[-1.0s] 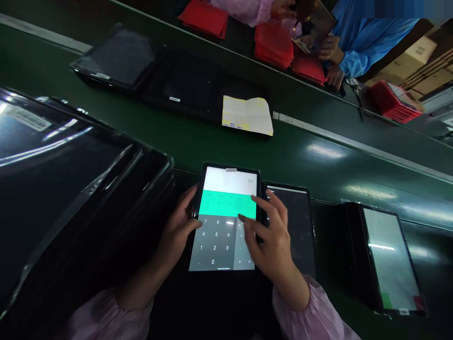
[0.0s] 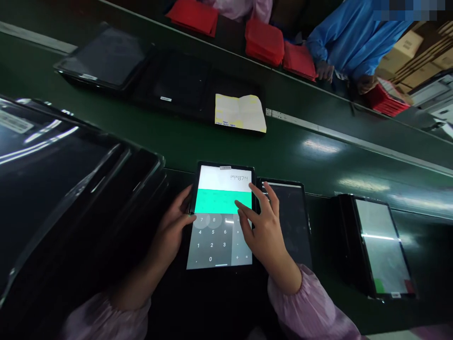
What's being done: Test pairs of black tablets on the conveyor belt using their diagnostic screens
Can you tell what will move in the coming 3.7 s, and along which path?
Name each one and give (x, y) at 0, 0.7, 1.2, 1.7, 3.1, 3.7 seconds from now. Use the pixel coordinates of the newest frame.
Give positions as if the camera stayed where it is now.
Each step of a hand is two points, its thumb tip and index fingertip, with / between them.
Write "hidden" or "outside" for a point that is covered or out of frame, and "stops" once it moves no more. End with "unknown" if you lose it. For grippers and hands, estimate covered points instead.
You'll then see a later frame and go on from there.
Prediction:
left hand: (197, 207)/(195, 185) (204, 186)/(202, 170) (210, 182)/(206, 163) (209, 181)/(207, 164) (207, 177)/(203, 161) (205, 192)/(202, 175)
right hand: (247, 207)/(234, 202) (292, 216)/(286, 204) (309, 219)/(297, 210) (283, 224)/(270, 219) (304, 211)/(293, 203) (294, 217)/(281, 209)

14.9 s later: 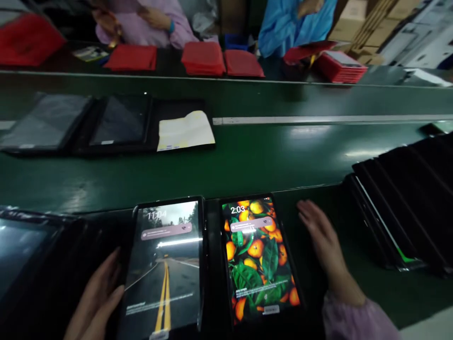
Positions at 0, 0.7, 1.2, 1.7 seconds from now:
black tablet: (166, 269) (184, 233) (184, 229) (181, 229)
black tablet: (258, 257) (257, 233) (260, 229) (256, 226)
right hand: (310, 219)/(307, 199) (273, 207)/(275, 184) (269, 199)/(277, 177) (278, 195)/(277, 186)

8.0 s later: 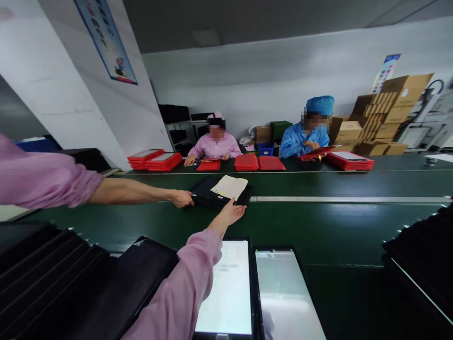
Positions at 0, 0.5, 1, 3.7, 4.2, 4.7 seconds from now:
yellow label backing sheet: (229, 187) (247, 195) (273, 207) (295, 258) (294, 259) (302, 259)

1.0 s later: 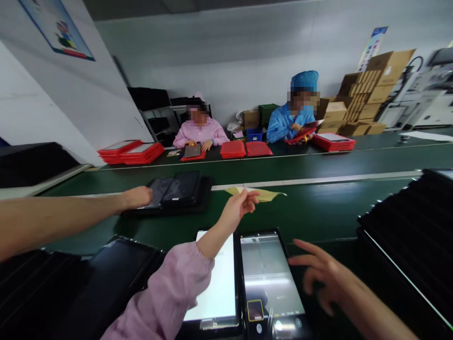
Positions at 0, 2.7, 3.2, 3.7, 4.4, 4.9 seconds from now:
yellow label backing sheet: (256, 195) (276, 245) (273, 247) (282, 246) (271, 272) (306, 275)
left hand: (252, 187)/(259, 197) (258, 264)/(251, 270) (252, 275)/(259, 267) outside (251, 304)/(265, 305) (181, 281)/(181, 270)

